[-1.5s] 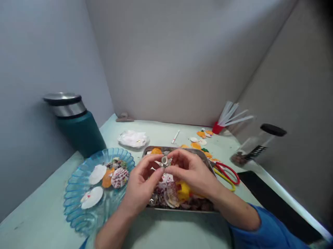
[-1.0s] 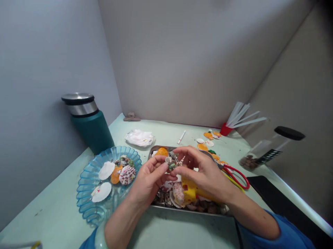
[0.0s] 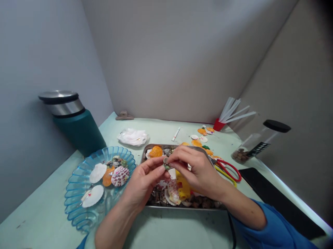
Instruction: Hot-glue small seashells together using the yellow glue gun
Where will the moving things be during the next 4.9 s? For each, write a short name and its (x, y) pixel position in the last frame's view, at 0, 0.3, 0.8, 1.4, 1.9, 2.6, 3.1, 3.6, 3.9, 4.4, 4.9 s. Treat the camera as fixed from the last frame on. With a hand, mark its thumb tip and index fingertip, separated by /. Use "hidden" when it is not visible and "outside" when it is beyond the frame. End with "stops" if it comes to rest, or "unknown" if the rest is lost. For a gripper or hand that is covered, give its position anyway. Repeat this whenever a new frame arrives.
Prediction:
small gray-green seashell cluster: (166, 164) (167, 165) (167, 165) (166, 165) (166, 166) (153, 155) (158, 156) (162, 159) (164, 160) stops
yellow hot glue gun: (184, 187) (184, 187) (184, 187) (184, 187) (184, 187) (186, 184) (209, 161) (196, 180) (194, 181) (194, 182) (193, 185)
left hand: (166, 167)/(167, 159) (168, 168)/(168, 159) (168, 169)/(167, 160) (167, 168)/(168, 159) (167, 168)/(168, 159) (156, 159)/(151, 151) (158, 160)/(156, 151) (162, 162)/(160, 154) (164, 163)/(162, 154) stops
right hand: (173, 162)/(168, 165) (173, 162)/(169, 168) (172, 163)/(169, 168) (172, 163)/(168, 168) (173, 161)/(164, 162) (196, 195)/(189, 180) (198, 174)/(194, 165) (188, 191)/(193, 192) (187, 194)/(196, 195) (190, 188)/(194, 192) (190, 192)/(192, 195)

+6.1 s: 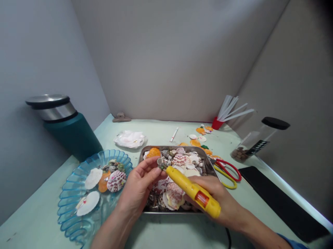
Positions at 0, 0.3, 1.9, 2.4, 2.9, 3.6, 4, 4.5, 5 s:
left hand: (161, 168)/(159, 158) (162, 168)/(160, 157) (163, 169)/(166, 161) stops

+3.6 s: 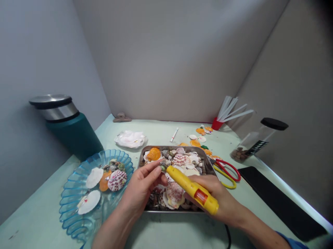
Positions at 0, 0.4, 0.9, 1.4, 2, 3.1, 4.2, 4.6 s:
left hand: (163, 167)/(167, 160) (161, 165)/(165, 159) (162, 167)/(164, 160) (161, 165)/(166, 161) (160, 164)/(165, 160) (163, 167)/(162, 158) stops
right hand: (188, 195)/(190, 199) (189, 200)/(186, 196) (189, 199)/(187, 198) (187, 203)/(183, 194) (187, 201)/(185, 196) (188, 198)/(185, 194) (189, 199)/(184, 193) (188, 199)/(183, 192)

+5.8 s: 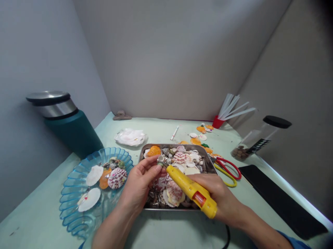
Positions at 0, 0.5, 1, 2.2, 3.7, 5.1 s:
yellow hot glue gun: (191, 190) (191, 190) (191, 190) (193, 188) (196, 177) (194, 190)
right hand: (189, 199)/(185, 192) (188, 197)/(189, 196) (188, 198)/(188, 195) (190, 196)/(186, 192) (190, 188)/(185, 185) (192, 198)/(190, 195)

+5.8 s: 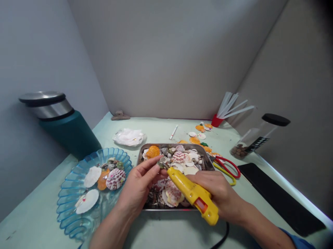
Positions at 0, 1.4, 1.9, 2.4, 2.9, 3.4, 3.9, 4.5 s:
yellow hot glue gun: (193, 193) (187, 198) (187, 197) (187, 194) stops
right hand: (189, 202)/(184, 184) (186, 200)/(182, 182) (185, 200)/(182, 182) (185, 200)/(183, 181) (185, 199)/(183, 181) (185, 200)/(183, 180) (188, 195)/(183, 180) (185, 199)/(183, 179)

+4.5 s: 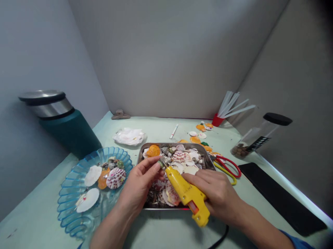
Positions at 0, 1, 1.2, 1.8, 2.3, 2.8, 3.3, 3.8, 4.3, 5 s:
yellow hot glue gun: (188, 193) (189, 194) (189, 194) (189, 193) (189, 194) (189, 193) (191, 193) (192, 192) (193, 188) (191, 191)

